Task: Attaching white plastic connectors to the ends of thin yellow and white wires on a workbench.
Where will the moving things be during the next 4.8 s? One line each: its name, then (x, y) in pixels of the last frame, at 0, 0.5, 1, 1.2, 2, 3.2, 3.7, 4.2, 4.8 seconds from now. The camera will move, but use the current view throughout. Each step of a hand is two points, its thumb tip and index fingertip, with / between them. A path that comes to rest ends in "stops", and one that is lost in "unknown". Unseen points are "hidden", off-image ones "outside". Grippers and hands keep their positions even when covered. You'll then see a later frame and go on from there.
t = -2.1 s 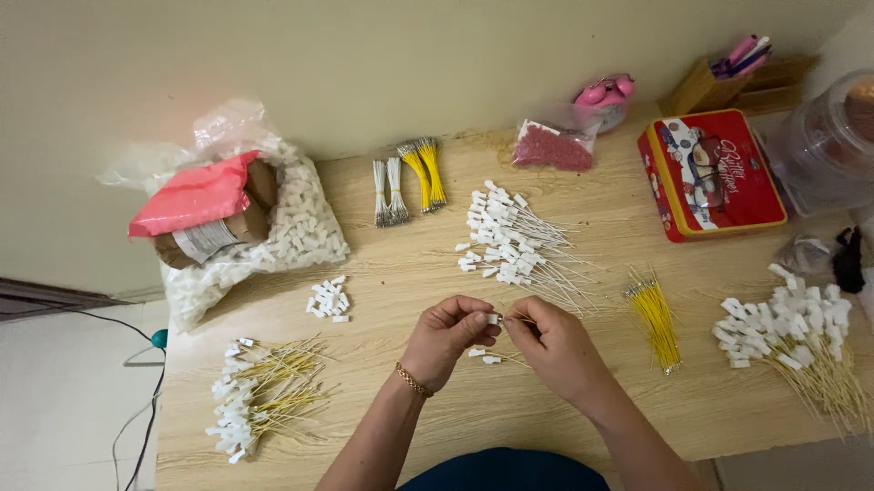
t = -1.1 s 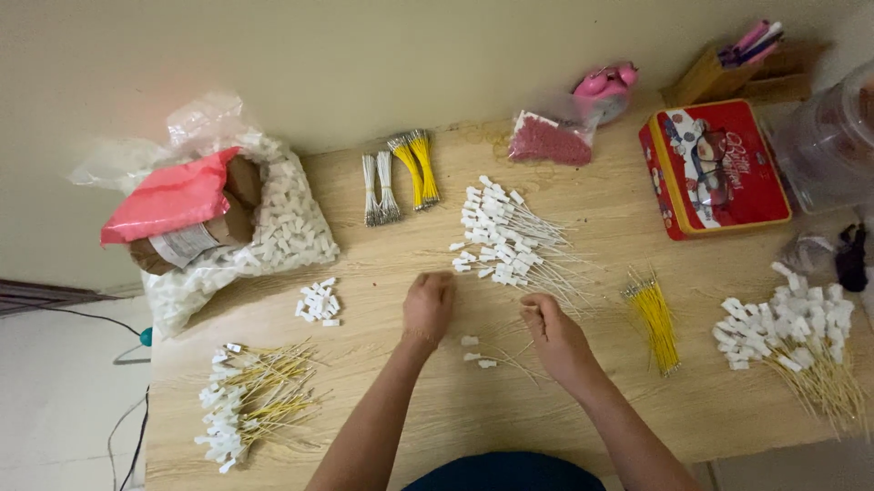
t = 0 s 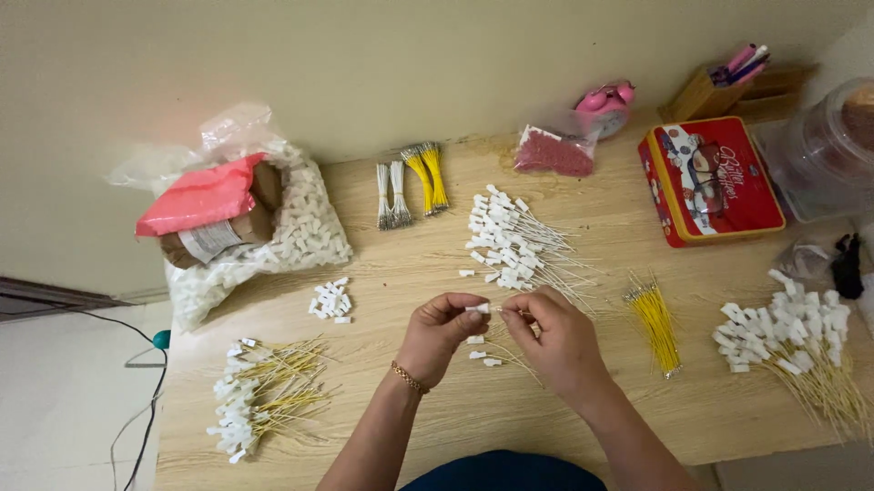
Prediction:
white connector on white wire: (479, 308) (484, 313) (487, 316) (491, 318) (496, 330) (482, 324) stops
small bunch of yellow wires: (649, 323) (649, 323) (649, 323) (649, 323) (649, 323) (660, 302) (676, 303) (690, 291) (721, 310)
thin yellow wire: (503, 311) (505, 314) (507, 316) (507, 319) (503, 329) (523, 334) (523, 334) (523, 334) hidden
left hand: (480, 315)/(478, 301) (478, 317)/(480, 303) (480, 318)/(485, 306) (485, 321)/(489, 308) (485, 327)/(489, 320) unknown
right hand: (509, 316)/(507, 311) (516, 322)/(514, 321) (521, 326)/(518, 323) (517, 326)/(513, 324) (508, 333)/(514, 335) (658, 301)/(673, 305) (680, 293)/(683, 293) (685, 292)/(692, 298) (705, 301)/(700, 323)

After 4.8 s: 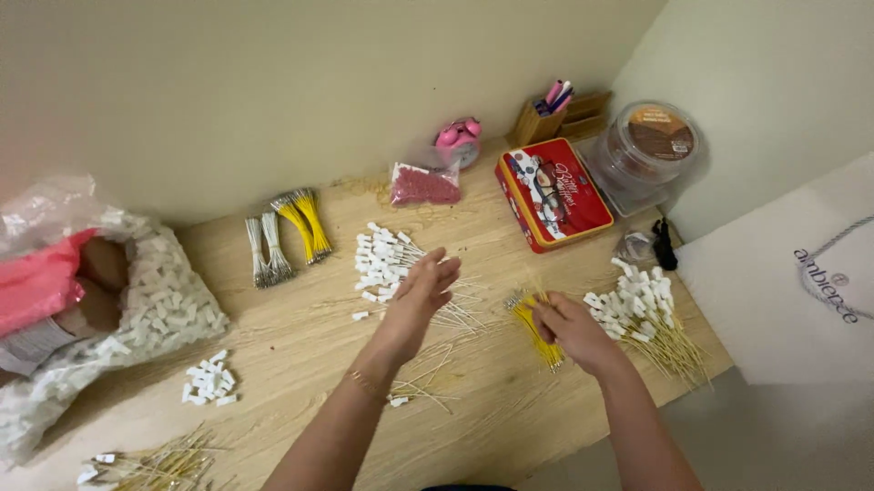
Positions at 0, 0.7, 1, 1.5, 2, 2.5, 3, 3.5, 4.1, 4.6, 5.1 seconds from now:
white connector on white wire: hidden hidden hidden (343, 299) (326, 307) (321, 370) (331, 370) (340, 369) (341, 367) (342, 368) (344, 378)
small bunch of yellow wires: (544, 308) (479, 323) (479, 320) (442, 316) (413, 317) (379, 352) (381, 355) (385, 356) (381, 349) (374, 352) (386, 347)
left hand: (428, 263)/(441, 250) (460, 264)/(484, 260) (389, 290)/(408, 286) (344, 306)/(342, 295) (338, 323)/(335, 309) (355, 362)/(354, 358) (354, 359)/(358, 354) (346, 357)/(352, 350) (348, 359)/(352, 350) (353, 362)/(355, 354) (360, 377)/(360, 371)
right hand: (538, 302)/(540, 322) (484, 331)/(487, 348) (474, 323)/(476, 337) (432, 330)/(430, 332) (400, 335)/(400, 333) (369, 372)/(373, 366) (371, 368)/(379, 372) (371, 370)/(387, 372) (373, 363)/(390, 378) (373, 364)/(380, 369) (381, 354)/(383, 358)

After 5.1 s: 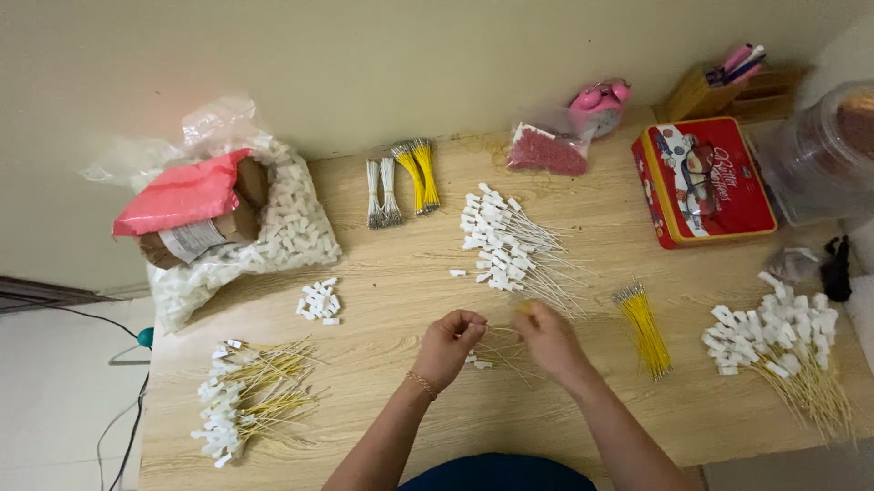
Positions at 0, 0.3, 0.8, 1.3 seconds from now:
white connector on white wire: (457, 273) (457, 273) (452, 264) (423, 262)
small bunch of yellow wires: (526, 311) (585, 291) (550, 308) (545, 306)
left hand: (484, 331)/(484, 324) (472, 321)/(466, 308) (456, 272)/(453, 264) (487, 294)/(487, 285)
right hand: (514, 315)/(514, 320) (571, 287)/(567, 285) (528, 302)/(527, 302) (522, 316)/(524, 312)

